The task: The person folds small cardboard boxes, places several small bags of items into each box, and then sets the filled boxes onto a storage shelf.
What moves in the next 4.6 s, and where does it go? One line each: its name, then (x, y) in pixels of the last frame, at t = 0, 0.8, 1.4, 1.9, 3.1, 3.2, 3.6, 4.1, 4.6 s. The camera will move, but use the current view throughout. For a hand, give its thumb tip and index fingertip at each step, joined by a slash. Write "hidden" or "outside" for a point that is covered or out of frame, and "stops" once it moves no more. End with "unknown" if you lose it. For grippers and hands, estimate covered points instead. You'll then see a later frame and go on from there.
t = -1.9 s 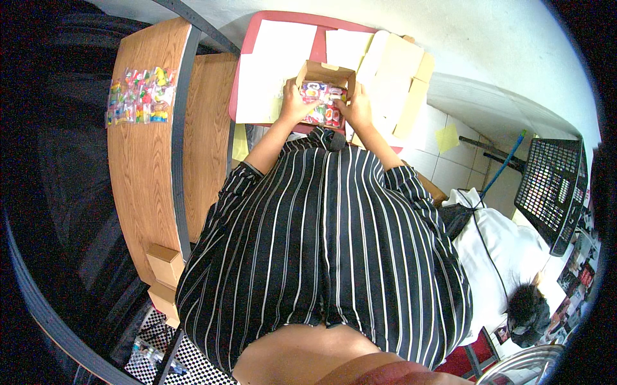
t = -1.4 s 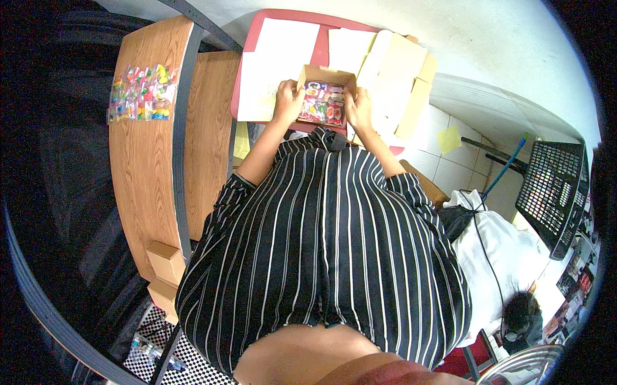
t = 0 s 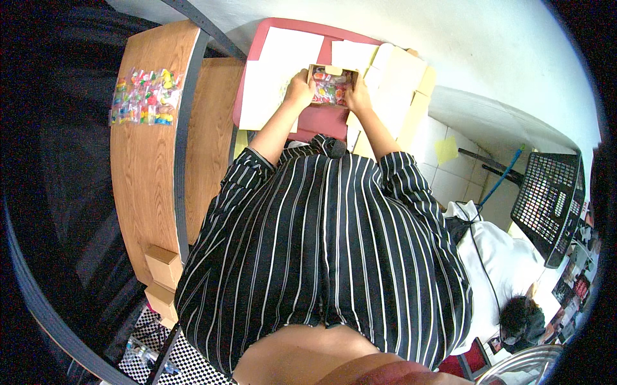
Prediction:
small brown cardboard box: (332, 86) (329, 88) (330, 88) (329, 89) (329, 88) (329, 87) (328, 89) (334, 90) (329, 137)
left hand: (312, 78)/(308, 76) (318, 98)/(311, 68) (317, 105)/(313, 74) (315, 109)/(313, 79) (317, 104)/(312, 81) (317, 104)/(312, 81) (317, 105)/(307, 84) (322, 99)/(300, 79) (325, 148)/(284, 131)
right hand: (344, 86)/(356, 66) (342, 91)/(353, 74) (346, 94)/(350, 78) (333, 107)/(345, 84) (336, 104)/(342, 86) (336, 104)/(342, 86) (336, 103)/(351, 91) (346, 98)/(367, 76) (336, 137)/(342, 95)

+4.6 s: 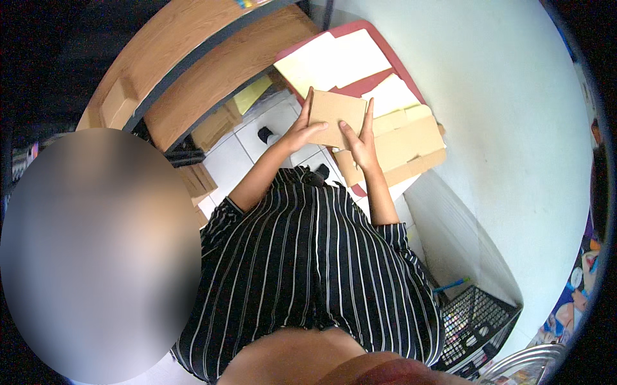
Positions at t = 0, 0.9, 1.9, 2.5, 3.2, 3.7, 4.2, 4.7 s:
small brown cardboard box: (336, 119) (114, 162) (82, 128) (80, 130) (82, 128) (74, 137) (80, 127) (77, 131)
small brown cardboard box: (86, 135) (86, 135) (82, 142) (81, 144) (81, 144) (77, 144) (78, 143) (71, 150)
small brown cardboard box: (119, 104) (119, 104) (119, 104) (121, 116) (119, 119) (111, 125) (116, 121) (109, 128)
small brown cardboard box: hidden (96, 153) (95, 155) (95, 156) (94, 156) (92, 156) (93, 154) (86, 160)
left hand: (325, 124)/(309, 88) (164, 151)/(156, 139) (119, 131)/(91, 157) (117, 132)/(92, 152) (86, 146)/(92, 139) (104, 134)/(96, 144) (97, 140)/(101, 142) (102, 140)/(94, 147)
right hand: (342, 122)/(373, 100) (182, 115)/(193, 96) (113, 87)/(124, 79) (106, 87)/(121, 79) (110, 88)/(124, 75) (120, 114)/(124, 72) (132, 111)/(133, 85) (129, 112)/(128, 83)

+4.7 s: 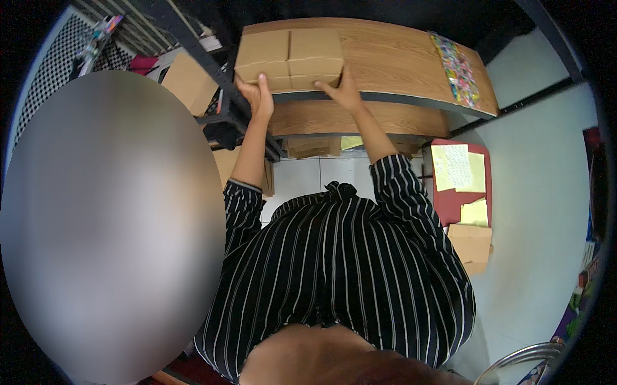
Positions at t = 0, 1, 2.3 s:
small brown cardboard box: (315, 51) hidden (363, 58)
small brown cardboard box: (263, 53) hidden (327, 71)
small brown cardboard box: (314, 82) hidden (359, 89)
small brown cardboard box: (273, 84) hidden (326, 102)
flat unfolded cardboard box blank: (469, 245) (473, 254) (494, 269)
left hand: (261, 75)/(237, 72) (427, 200)/(430, 183) (461, 237)/(464, 231)
right hand: (318, 83)/(336, 58) (437, 272)/(440, 280) (449, 278)/(457, 271)

